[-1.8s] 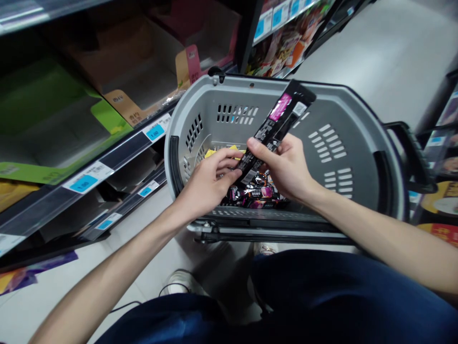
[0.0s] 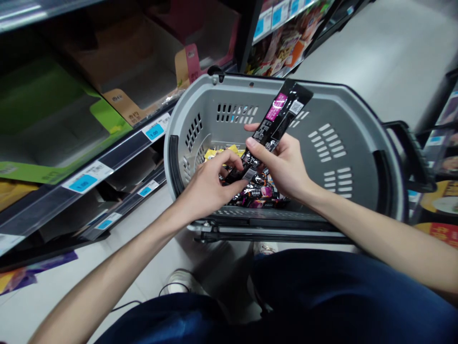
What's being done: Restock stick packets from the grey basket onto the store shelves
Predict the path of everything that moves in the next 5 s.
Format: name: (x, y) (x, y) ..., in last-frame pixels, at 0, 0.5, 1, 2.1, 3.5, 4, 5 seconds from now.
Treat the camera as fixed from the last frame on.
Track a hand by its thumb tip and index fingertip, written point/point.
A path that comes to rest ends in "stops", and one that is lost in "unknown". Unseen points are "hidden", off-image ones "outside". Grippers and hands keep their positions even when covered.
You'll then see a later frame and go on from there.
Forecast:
black and magenta stick packet: (270, 133) (261, 131) (254, 116) (251, 121) (246, 116) (243, 120) (245, 120)
left hand: (248, 181)/(241, 172) (246, 171)/(229, 164) (241, 159)/(245, 160) (238, 162)/(238, 170) (234, 166)/(237, 159) (232, 170)/(236, 163) (236, 159)/(238, 159)
right hand: (250, 141)/(248, 130) (245, 152)/(242, 124) (245, 150)/(249, 137) (242, 154)/(246, 145) (241, 158)/(240, 149) (239, 164)/(238, 153) (240, 156)/(245, 144)

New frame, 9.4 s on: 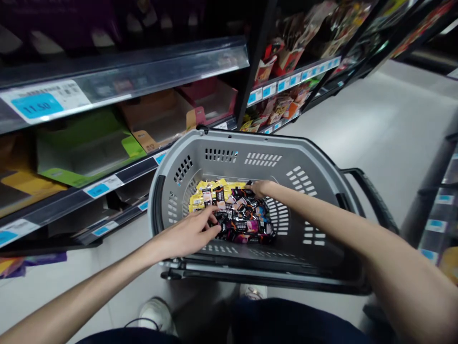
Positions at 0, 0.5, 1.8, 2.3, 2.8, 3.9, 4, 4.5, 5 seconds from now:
pair of black and magenta stick packets: hidden (245, 188) hidden (215, 178) (217, 184) (218, 190) stops
left hand: (221, 226)/(222, 211) (228, 231)/(226, 211) (218, 209)/(214, 184) (211, 188)/(214, 182) (210, 188)/(215, 179) (215, 196)/(222, 191) (215, 198)/(223, 193) (217, 200)/(223, 198) (215, 194)/(222, 193)
right hand: (257, 199)/(245, 189) (249, 189)/(241, 184) unknown

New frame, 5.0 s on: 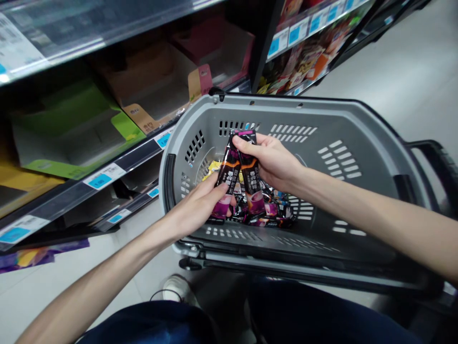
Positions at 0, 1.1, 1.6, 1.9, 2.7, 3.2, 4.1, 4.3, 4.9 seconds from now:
pair of black and magenta stick packets: (239, 173) (239, 174) (239, 175) (240, 179) (240, 175) (239, 163) (228, 157) (228, 157) (225, 151)
left hand: (232, 181)/(239, 178) (230, 181)/(237, 185) (236, 180)/(234, 199) (237, 182)/(240, 195) (237, 182)/(242, 193) (232, 178)/(238, 172) (235, 188)/(230, 162) stops
right hand: (232, 138)/(236, 144) (232, 134)/(231, 143) (229, 140)/(228, 145) (225, 149)/(227, 154) (230, 135)/(231, 144) (248, 117)/(241, 131) (238, 126)/(229, 139) (236, 127)/(227, 140) (235, 130)/(227, 142)

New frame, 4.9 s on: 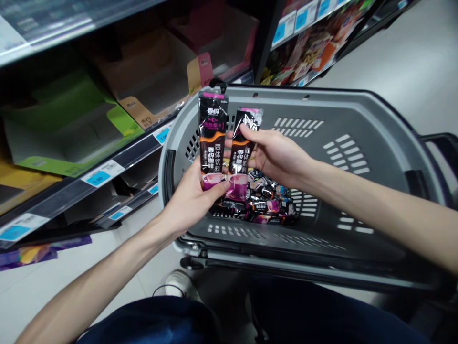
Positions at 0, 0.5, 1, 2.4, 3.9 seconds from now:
pair of black and magenta stick packets: (227, 146) (226, 143) (228, 148) (224, 145) (221, 158)
left hand: (236, 181)/(232, 156) (235, 180)/(229, 153) (237, 186)/(238, 165) (221, 166)/(218, 157) (240, 179)/(223, 166)
right hand: (237, 123)/(228, 136) (226, 155)/(225, 154) (229, 158)/(225, 141) (229, 146)/(233, 137) (219, 153)/(232, 153)

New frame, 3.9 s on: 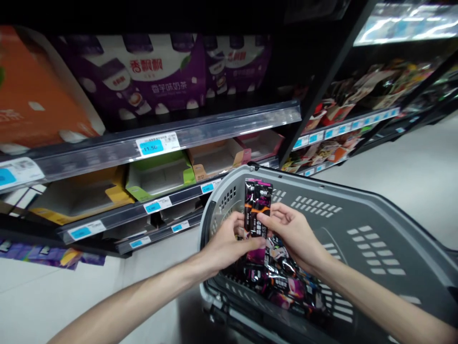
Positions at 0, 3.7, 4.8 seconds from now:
yellow stick packet: hidden (249, 222) (254, 210)
left hand: (271, 239)/(256, 224) (243, 261)/(245, 270) (251, 267)/(252, 269)

